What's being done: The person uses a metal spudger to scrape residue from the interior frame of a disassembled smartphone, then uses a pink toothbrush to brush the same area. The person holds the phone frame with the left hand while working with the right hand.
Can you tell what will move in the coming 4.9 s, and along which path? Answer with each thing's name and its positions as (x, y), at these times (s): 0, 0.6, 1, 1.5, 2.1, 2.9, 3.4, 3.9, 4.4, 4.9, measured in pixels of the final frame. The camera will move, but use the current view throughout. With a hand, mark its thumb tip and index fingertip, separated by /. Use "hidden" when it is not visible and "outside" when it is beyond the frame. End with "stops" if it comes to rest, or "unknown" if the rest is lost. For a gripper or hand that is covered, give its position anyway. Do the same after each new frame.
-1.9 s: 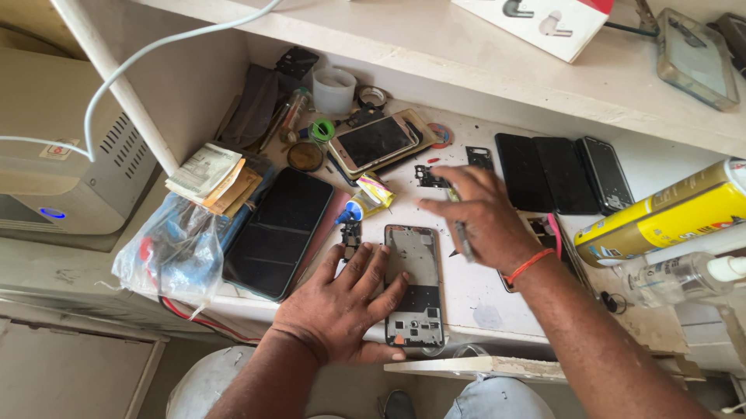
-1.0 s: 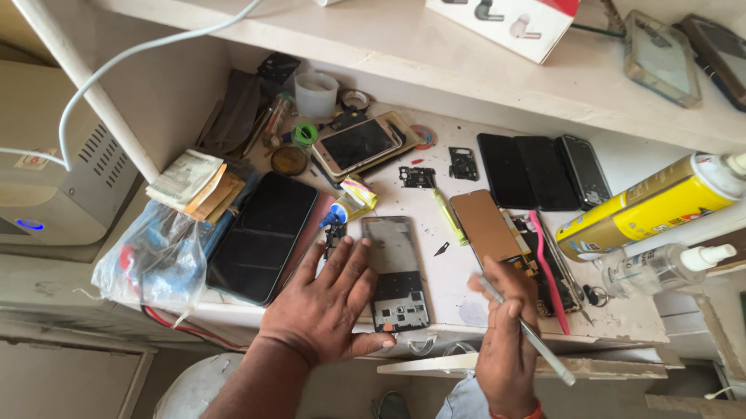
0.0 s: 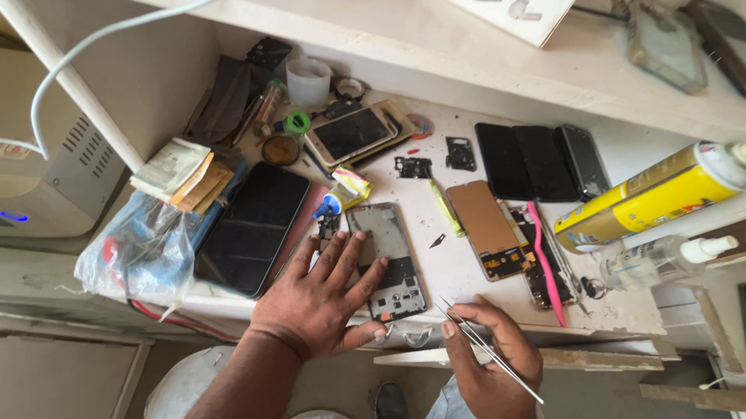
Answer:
metal tweezers (spudger tool): (491, 351) (471, 366) (472, 366) (464, 366) (486, 332) (486, 270) (462, 366) (449, 335) (440, 318) (438, 324)
right hand: (448, 327)/(458, 308) (436, 325)/(443, 327) (436, 324)/(443, 326) (433, 323)/(442, 321) (445, 319)/(444, 313) (446, 288)/(445, 288) (432, 324)/(437, 316) (424, 304)/(428, 294) (421, 296)/(420, 272) (421, 301)/(420, 277)

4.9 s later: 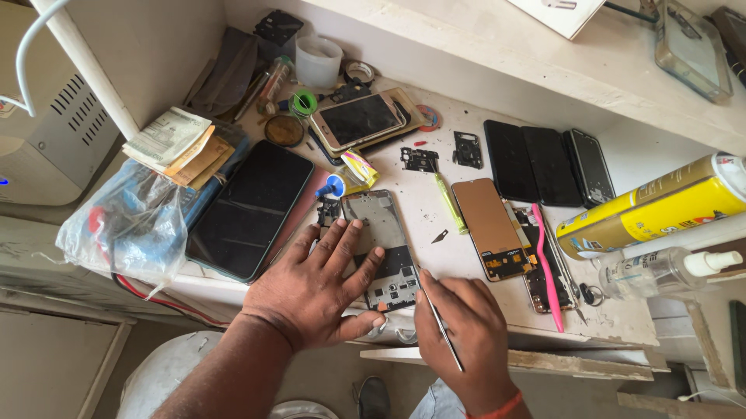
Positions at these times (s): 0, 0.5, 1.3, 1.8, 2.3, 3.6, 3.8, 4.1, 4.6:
metal tweezers (spudger tool): (439, 322) (422, 271) (410, 236) (423, 270) (448, 364) (450, 370) (450, 364) (443, 345) (435, 320)
right hand: (422, 297)/(424, 272) (406, 255)/(408, 233) (395, 220)/(396, 201) (405, 251)/(406, 230) (431, 338)/(433, 313) (431, 341)/(432, 314) (431, 333)/(433, 307) (427, 319)/(429, 297) (419, 298)/(419, 275)

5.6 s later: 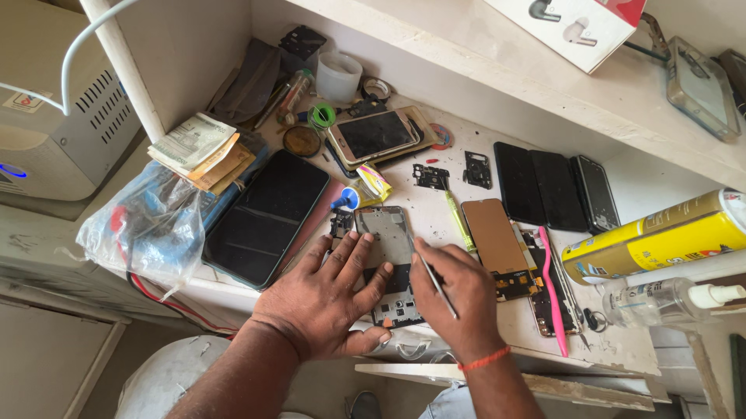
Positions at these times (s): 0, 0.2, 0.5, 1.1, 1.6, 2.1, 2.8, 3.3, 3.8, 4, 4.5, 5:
metal tweezers (spudger tool): (431, 275) (429, 260) (429, 251) (445, 242) (443, 241) (439, 253) (429, 250) (417, 259) (420, 255) (426, 255) (413, 254) (429, 257)
left hand: (385, 335)/(384, 264) (386, 333)/(385, 264) (385, 334)/(384, 264) (378, 336)/(381, 267) (374, 333)/(379, 268) (371, 343)/(387, 275) (377, 344)/(391, 271) stops
right hand: (415, 261)/(416, 240) (411, 243)/(411, 223) (410, 234)/(412, 217) (416, 231)/(417, 219) (416, 230)/(416, 219) (413, 239)/(416, 227) (404, 234)/(404, 225) (392, 241)/(395, 229) (399, 238)/(401, 229) (403, 238)/(405, 228) (389, 241)/(391, 228) (402, 239)/(404, 229)

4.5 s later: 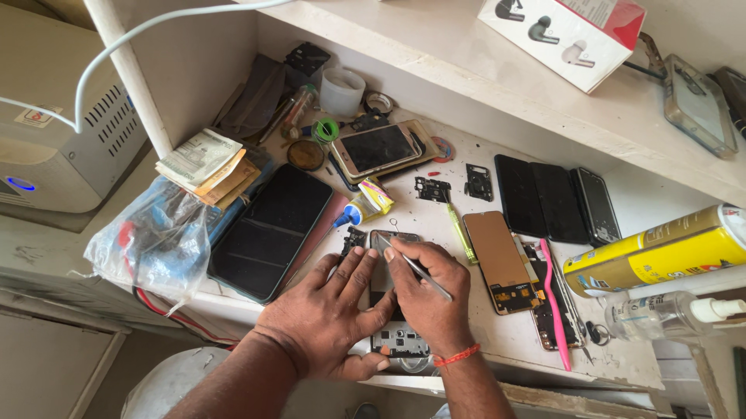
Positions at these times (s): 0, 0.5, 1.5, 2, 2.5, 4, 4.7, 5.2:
metal tweezers (spudger tool): (416, 268) (432, 271) (416, 266) (426, 268) (418, 268) (417, 263) (417, 263) (425, 263)

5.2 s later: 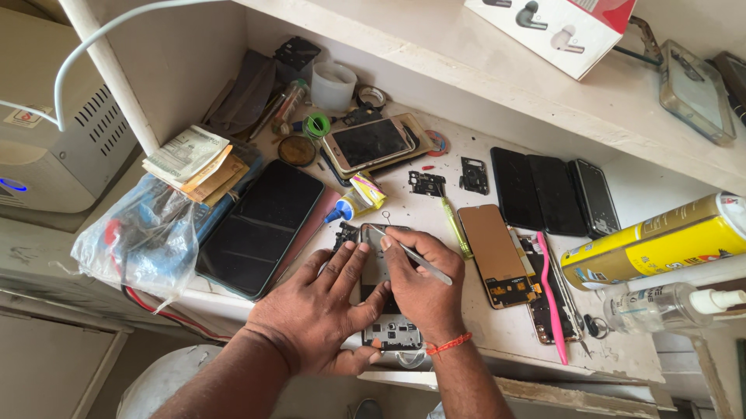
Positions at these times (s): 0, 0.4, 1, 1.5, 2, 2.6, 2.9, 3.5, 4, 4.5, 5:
metal tweezers (spudger tool): (414, 256) (423, 259) (388, 272) (391, 259) (404, 256) (399, 257) (400, 258) (409, 285) (424, 332) (439, 384) (431, 399)
left hand: (372, 349)/(384, 280) (372, 348)/(385, 280) (370, 351)/(373, 290) (368, 348)/(366, 293) (377, 352)/(373, 270) (382, 356)/(352, 249) (382, 357)/(351, 250) (385, 359)/(352, 250) (387, 360)/(355, 248) (391, 364)/(362, 249) (388, 368)/(362, 251)
right hand: (387, 242)/(389, 231) (400, 241)/(401, 234) (379, 246)/(387, 239) (369, 242)/(372, 232) (378, 239)/(381, 231) (376, 243)/(376, 235) (376, 244)/(376, 235) (381, 275)/(379, 267) (391, 324)/(386, 313) (404, 375)/(399, 363) (395, 374)/(395, 356)

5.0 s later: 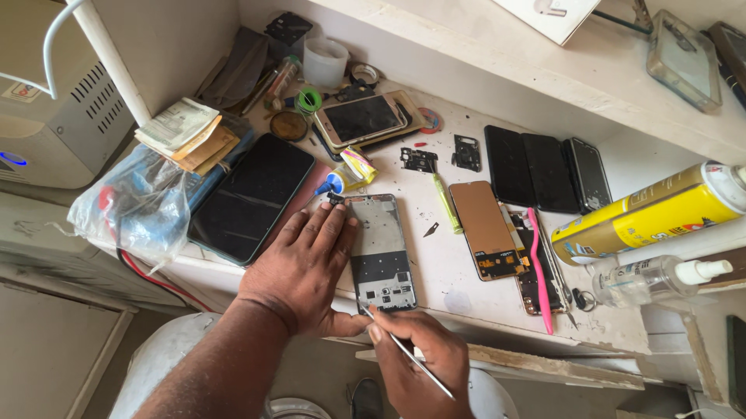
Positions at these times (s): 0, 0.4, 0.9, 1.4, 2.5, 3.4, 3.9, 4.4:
metal tweezers (spudger tool): (408, 353) (408, 361) (403, 356) (401, 348) (403, 364) (391, 337) (385, 316) (390, 326)
right hand: (375, 331)/(375, 313) (378, 332)/(377, 319) (379, 327)/(381, 320) (373, 315)/(374, 307) (377, 336)/(380, 319) (369, 315)/(374, 304) (366, 298)/(371, 289) (370, 306)/(373, 296)

